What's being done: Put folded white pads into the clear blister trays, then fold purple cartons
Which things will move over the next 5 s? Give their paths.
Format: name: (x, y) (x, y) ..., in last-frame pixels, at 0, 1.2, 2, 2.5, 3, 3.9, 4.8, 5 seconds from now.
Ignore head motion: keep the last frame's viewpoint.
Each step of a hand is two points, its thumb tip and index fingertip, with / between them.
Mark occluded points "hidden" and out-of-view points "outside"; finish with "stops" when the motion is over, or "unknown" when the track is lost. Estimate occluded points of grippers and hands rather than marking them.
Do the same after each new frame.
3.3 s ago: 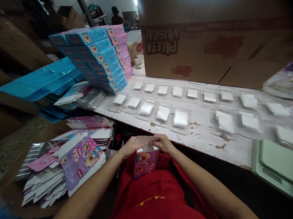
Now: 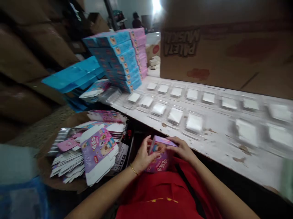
purple printed carton: (159, 156) (99, 139) (123, 118) stops
purple printed carton: (98, 151) (98, 151) (98, 151) (90, 152) (81, 156) (157, 148) stops
left hand: (157, 153)/(153, 138) (100, 137)/(89, 135) (114, 118)/(115, 117) (100, 131)/(92, 129) (71, 151)/(71, 149) (153, 151)/(156, 143) (149, 133)/(151, 126) (149, 131)/(152, 124)
right hand: (168, 147)/(165, 138) (197, 155)/(195, 149) (185, 157)/(182, 153) unknown

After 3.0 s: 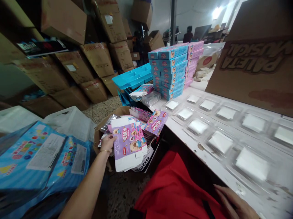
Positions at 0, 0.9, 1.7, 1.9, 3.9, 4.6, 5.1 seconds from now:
purple printed carton: (129, 142) (211, 176) (205, 170) (206, 171) outside (215, 189) (218, 168)
left hand: (118, 133)/(118, 131) (195, 173)/(199, 165) (189, 149)/(190, 141) (189, 147)/(193, 140) (214, 165)/(217, 160) (213, 170)/(217, 164) (194, 148)/(193, 137)
right hand: (221, 198)/(215, 187) (201, 183)/(216, 171) (201, 153)/(197, 152) (209, 150)/(198, 155) unknown

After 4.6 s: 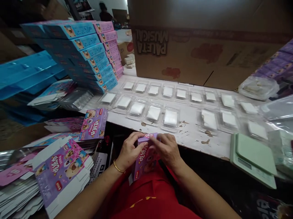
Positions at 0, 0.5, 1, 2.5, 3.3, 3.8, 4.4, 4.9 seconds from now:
purple printed carton: (146, 157) (140, 142) (143, 164) (147, 156) (133, 161) (133, 159) (137, 158) (139, 156)
left hand: (146, 143)/(147, 136) (127, 135)/(125, 125) (139, 172)/(149, 149) (144, 171)/(155, 148) (131, 142)/(134, 131) (131, 142)/(134, 140) (133, 147)/(138, 142) unknown
right hand: (152, 146)/(150, 135) (163, 151)/(155, 157) (163, 148)/(157, 147) (160, 161)/(150, 144) (141, 136)/(134, 136) (140, 142)/(134, 140) (223, 144)/(226, 133) outside

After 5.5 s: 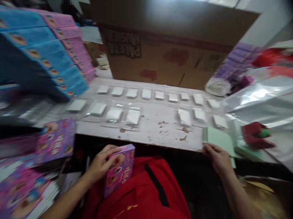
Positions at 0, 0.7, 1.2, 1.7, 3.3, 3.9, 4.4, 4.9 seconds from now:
purple printed carton: (56, 140) (56, 140) (56, 140) (56, 140) (60, 131) (59, 123) stops
purple printed carton: (120, 169) (117, 176) (87, 187) (61, 193) (58, 117) (56, 111) stops
purple printed carton: (23, 192) (23, 192) (23, 192) (23, 192) (23, 192) outside (72, 190) (117, 162)
clear blister tray with white pad: (76, 106) (76, 106) (76, 106) (83, 112) (114, 115) stops
left hand: (115, 157)/(122, 152) (114, 162)/(116, 155) (54, 190)/(53, 179) (12, 199)/(17, 190) (27, 125)/(33, 122) outside (56, 190)/(63, 179) (107, 175)/(114, 158)
right hand: (206, 146)/(205, 144) (121, 163)/(117, 155) (80, 128)/(74, 120) (82, 124)/(78, 121) (46, 130)/(56, 119) (96, 164)/(97, 164) (90, 172)/(91, 161) (115, 173)/(111, 165)

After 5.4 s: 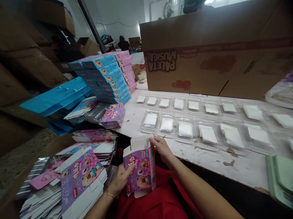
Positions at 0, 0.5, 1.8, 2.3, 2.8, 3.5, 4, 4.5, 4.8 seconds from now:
purple printed carton: (139, 168) (137, 172) hidden hidden (179, 168) (158, 173) (148, 157) (127, 174) (104, 158)
left hand: (135, 164)/(137, 162) (137, 153)/(139, 143) unknown
right hand: (150, 141)/(150, 146) (147, 150)/(144, 151) unknown

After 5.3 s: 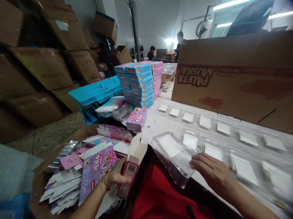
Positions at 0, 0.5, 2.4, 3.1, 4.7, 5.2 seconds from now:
purple printed carton: (131, 167) (143, 168) (167, 188) (169, 197) (171, 188) hidden
clear blister tray with white pad: (174, 157) (186, 180) hidden hidden hidden hidden
left hand: (130, 180)/(137, 162) (132, 192)/(144, 155) (163, 178)/(167, 176) (167, 173)/(169, 161) (165, 175)/(171, 171) unknown
right hand: (198, 166)/(190, 165) (227, 188)/(215, 192) unknown

